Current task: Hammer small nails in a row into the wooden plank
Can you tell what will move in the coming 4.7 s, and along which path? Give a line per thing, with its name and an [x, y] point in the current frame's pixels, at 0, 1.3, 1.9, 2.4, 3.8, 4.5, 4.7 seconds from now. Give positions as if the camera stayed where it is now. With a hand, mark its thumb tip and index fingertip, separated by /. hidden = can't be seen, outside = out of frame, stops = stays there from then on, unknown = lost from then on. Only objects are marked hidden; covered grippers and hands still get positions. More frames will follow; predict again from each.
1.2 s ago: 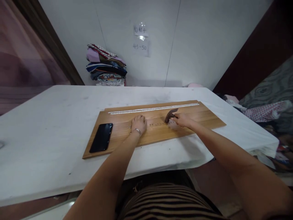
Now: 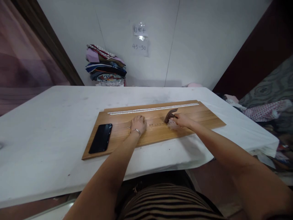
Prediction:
claw hammer with black and yellow handle: [171, 116] [172, 115] [171, 115] [171, 115] [173, 116] [176, 119] [177, 118]
left hand: [145, 121]/[145, 120] [145, 121]/[145, 120] [145, 121]/[145, 120] [145, 121]/[145, 120] [146, 122]/[147, 123] [155, 127]/[157, 128] [169, 126]/[169, 126]

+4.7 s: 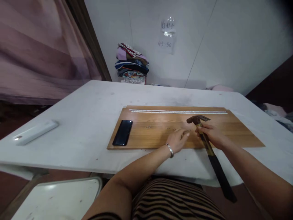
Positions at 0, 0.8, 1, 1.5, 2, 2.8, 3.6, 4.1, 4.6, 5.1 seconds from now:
claw hammer with black and yellow handle: [199, 126] [182, 119] [181, 119] [182, 123] stops
left hand: [188, 134]/[189, 133] [183, 121]/[181, 125] [181, 123]/[179, 125] [181, 127]/[177, 128] stops

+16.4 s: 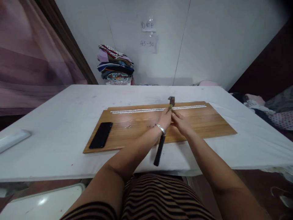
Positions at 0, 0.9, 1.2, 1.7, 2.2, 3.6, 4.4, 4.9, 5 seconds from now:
claw hammer with black and yellow handle: [170, 107] [174, 122] stops
left hand: [170, 110]/[173, 109] [143, 135]/[145, 133] [143, 134]/[145, 132] [143, 135]/[145, 133] [129, 128]/[131, 128] [125, 130]/[126, 133] [122, 128]/[123, 131] [132, 134]/[132, 137] [134, 135]/[134, 139]
right hand: [171, 114]/[169, 111] [175, 127]/[176, 128] [175, 126]/[176, 127] [176, 127]/[177, 129] stops

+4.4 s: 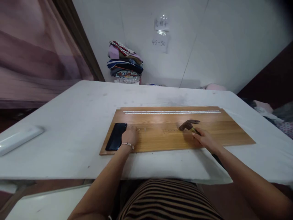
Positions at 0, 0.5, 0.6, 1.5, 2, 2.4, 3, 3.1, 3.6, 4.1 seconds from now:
claw hammer with black and yellow handle: [190, 128] [191, 127] [192, 127] [191, 127] [190, 127] [190, 127] [190, 127] [191, 127] [192, 127] [197, 121]
left hand: [136, 130]/[136, 132] [147, 136]/[147, 139] [149, 138]/[148, 141] [150, 137]/[149, 138] [150, 137]/[150, 136] [150, 137]/[150, 137] [149, 137]/[150, 137] [148, 136]/[149, 136] [144, 132]/[142, 133] [142, 129]/[141, 131]
right hand: [191, 133]/[192, 136] [192, 133]/[194, 136] [193, 133]/[194, 135] [191, 133]/[193, 135] [192, 132]/[193, 135] [191, 132]/[192, 134] [191, 133]/[192, 134] [192, 133]/[192, 134] [192, 132]/[194, 134] [195, 124]/[198, 127]

